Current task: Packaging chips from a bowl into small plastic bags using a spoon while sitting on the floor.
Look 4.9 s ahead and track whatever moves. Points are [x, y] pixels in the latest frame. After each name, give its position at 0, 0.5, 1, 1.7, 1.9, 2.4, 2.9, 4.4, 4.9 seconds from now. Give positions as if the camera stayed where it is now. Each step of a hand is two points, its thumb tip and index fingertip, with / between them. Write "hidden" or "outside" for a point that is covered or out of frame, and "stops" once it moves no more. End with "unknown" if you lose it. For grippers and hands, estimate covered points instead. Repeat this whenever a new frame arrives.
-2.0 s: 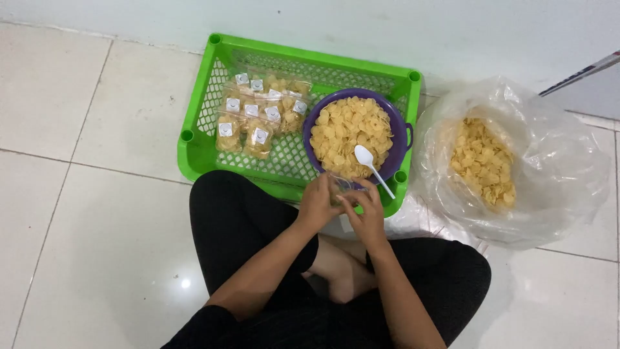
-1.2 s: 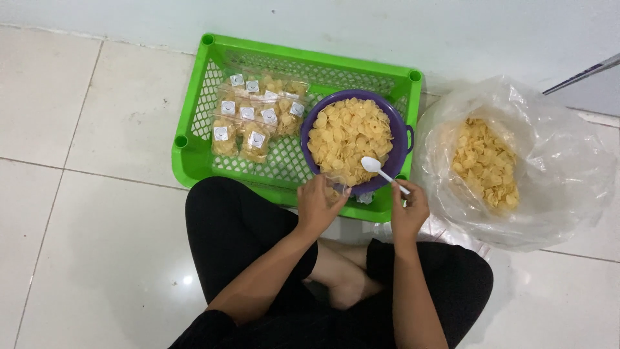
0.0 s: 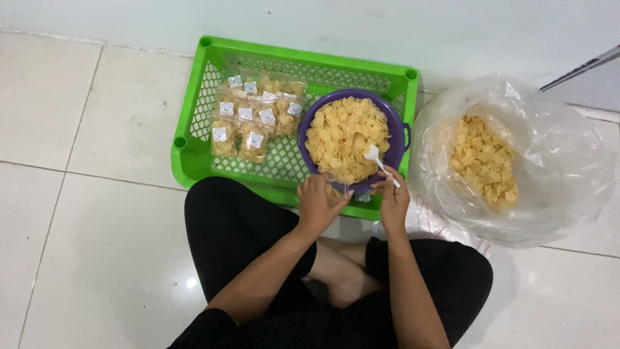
white plastic spoon: [382, 166] [373, 164] [373, 182] [383, 169] [376, 167] [376, 164] [376, 167] [373, 170] [373, 174]
right hand: [393, 177]/[384, 168] [390, 176]/[381, 166] [400, 189]/[384, 183] [392, 184]/[389, 169] [386, 179]/[377, 169] [389, 173]/[381, 164] [398, 176]/[388, 167] [387, 179]/[378, 171] [397, 184]/[386, 176]

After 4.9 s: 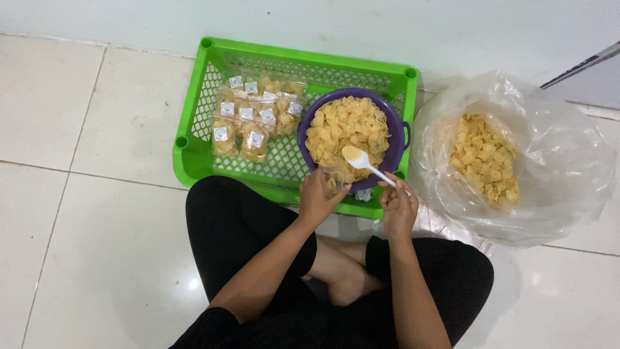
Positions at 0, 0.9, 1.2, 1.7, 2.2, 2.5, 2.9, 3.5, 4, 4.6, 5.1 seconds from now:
white plastic spoon: [374, 171] [386, 168] [373, 168] [373, 169] [372, 169] [367, 183] [371, 179] [369, 172] [372, 171] [373, 176] [372, 186]
right hand: [398, 181]/[387, 173] [396, 180]/[388, 172] [386, 177]/[376, 170] [385, 177]/[376, 169] [393, 178]/[384, 170] [397, 188]/[385, 181] [396, 190]/[384, 182] [382, 179]/[373, 172] [382, 177]/[372, 169] [395, 184]/[386, 176] [395, 193]/[384, 184]

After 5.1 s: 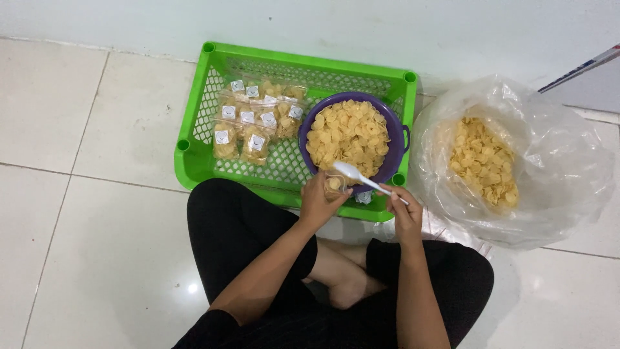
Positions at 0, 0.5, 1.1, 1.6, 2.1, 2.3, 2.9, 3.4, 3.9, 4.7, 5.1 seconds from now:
white plastic spoon: [369, 182] [367, 177] [358, 167] stops
small clear zip bag: [335, 185] [327, 188] [342, 205] [333, 203] [325, 197] [326, 195] [330, 197] [331, 199] [336, 201] stops
small white label packet: hidden hidden hidden hidden hidden hidden hidden [362, 192] [362, 191] [353, 196] [350, 199]
left hand: [353, 190]/[332, 180] [347, 189]/[330, 181] [353, 206]/[345, 185] [340, 184]/[335, 194] [331, 177]/[330, 177] [334, 175]/[333, 176] [343, 196]/[342, 180] [344, 211]/[343, 179] [353, 214]/[352, 186] [336, 182]/[353, 182] [335, 181]/[354, 183]
right hand: [393, 193]/[382, 185] [368, 189]/[377, 172] [349, 203]/[348, 200] [367, 201]/[358, 194] [376, 187]/[372, 188] [370, 187]/[370, 183] [352, 194]/[354, 192] [369, 199]/[366, 192] [369, 195]/[368, 191] [358, 195]/[359, 191] [355, 199]/[358, 197]

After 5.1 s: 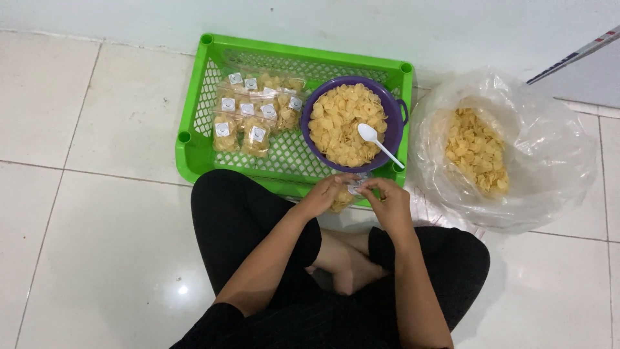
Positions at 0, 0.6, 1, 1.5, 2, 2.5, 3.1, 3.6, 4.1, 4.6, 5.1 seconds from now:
small white label packet: [355, 189] [348, 196] [345, 200] [348, 205] [345, 199] [341, 201] [343, 200] [348, 200] hidden hidden hidden
left hand: [340, 171]/[357, 174] [342, 170]/[358, 173] [344, 173]/[351, 172] [350, 174]/[359, 179] [343, 173]/[357, 185] [354, 192]/[356, 188] [354, 191]/[353, 185] [351, 188]/[354, 185] [350, 184]/[352, 184] [352, 187]/[352, 187] [346, 191]/[350, 191]
right hand: [359, 189]/[362, 187] [351, 191]/[353, 201] [350, 196]/[349, 197] [350, 197]/[350, 195] [361, 190]/[365, 183] [363, 192]/[376, 184] [362, 194]/[379, 183] [366, 193]/[379, 185] [362, 193]/[377, 180] [358, 194]/[372, 178] [353, 194]/[369, 180]

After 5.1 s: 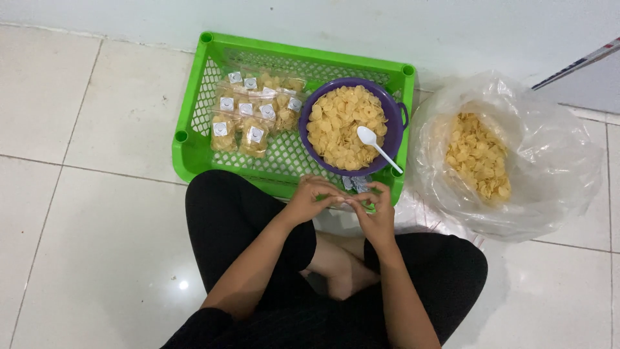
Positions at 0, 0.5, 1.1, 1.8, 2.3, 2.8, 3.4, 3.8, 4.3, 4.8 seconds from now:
small clear zip bag: [342, 203] [341, 198] [329, 199] [321, 184] [334, 189] [338, 188] [334, 188] [329, 191] [330, 191] [324, 185]
small white label packet: hidden [346, 205] [333, 194] [321, 171] [336, 182] [341, 178] [337, 190] hidden hidden hidden
left hand: [342, 196]/[347, 196] [350, 216]/[345, 188] [339, 212]/[335, 199] [325, 186]/[330, 181] [336, 193]/[335, 187] [338, 185]/[336, 180] [330, 180]/[323, 190] [329, 182]/[332, 190] stops
right hand: [349, 199]/[367, 185] [353, 190]/[370, 182] [349, 188]/[366, 175] [326, 189]/[338, 170] [342, 189]/[344, 180] [347, 191]/[350, 184] [343, 192]/[341, 187] [335, 197]/[335, 186] [338, 200]/[339, 179] [323, 201]/[331, 177]

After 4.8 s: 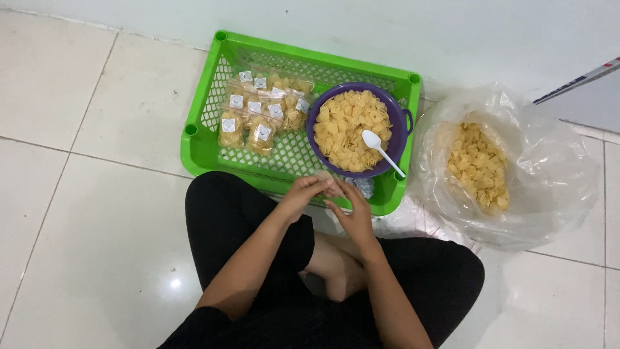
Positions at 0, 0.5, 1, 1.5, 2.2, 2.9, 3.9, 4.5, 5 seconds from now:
small clear zip bag: [328, 185] [286, 144] [285, 134] stops
small clear zip bag: hidden hidden hidden hidden hidden [429, 217] [355, 183] [351, 201] [350, 190]
left hand: [336, 178]/[336, 188] [290, 149]/[274, 144] [282, 154]/[277, 136] [285, 157]/[280, 136] [317, 168]/[327, 153] [326, 178]/[339, 163] [348, 195]/[347, 180] [348, 188]/[344, 184] [346, 184]/[345, 179]
right hand: [327, 201]/[335, 178] [302, 143]/[302, 142] [282, 159]/[296, 136] [342, 179]/[336, 170] [406, 213]/[403, 191] [438, 215]/[442, 214] [344, 201]/[346, 193] [351, 194]/[350, 192] [355, 190]/[353, 184]

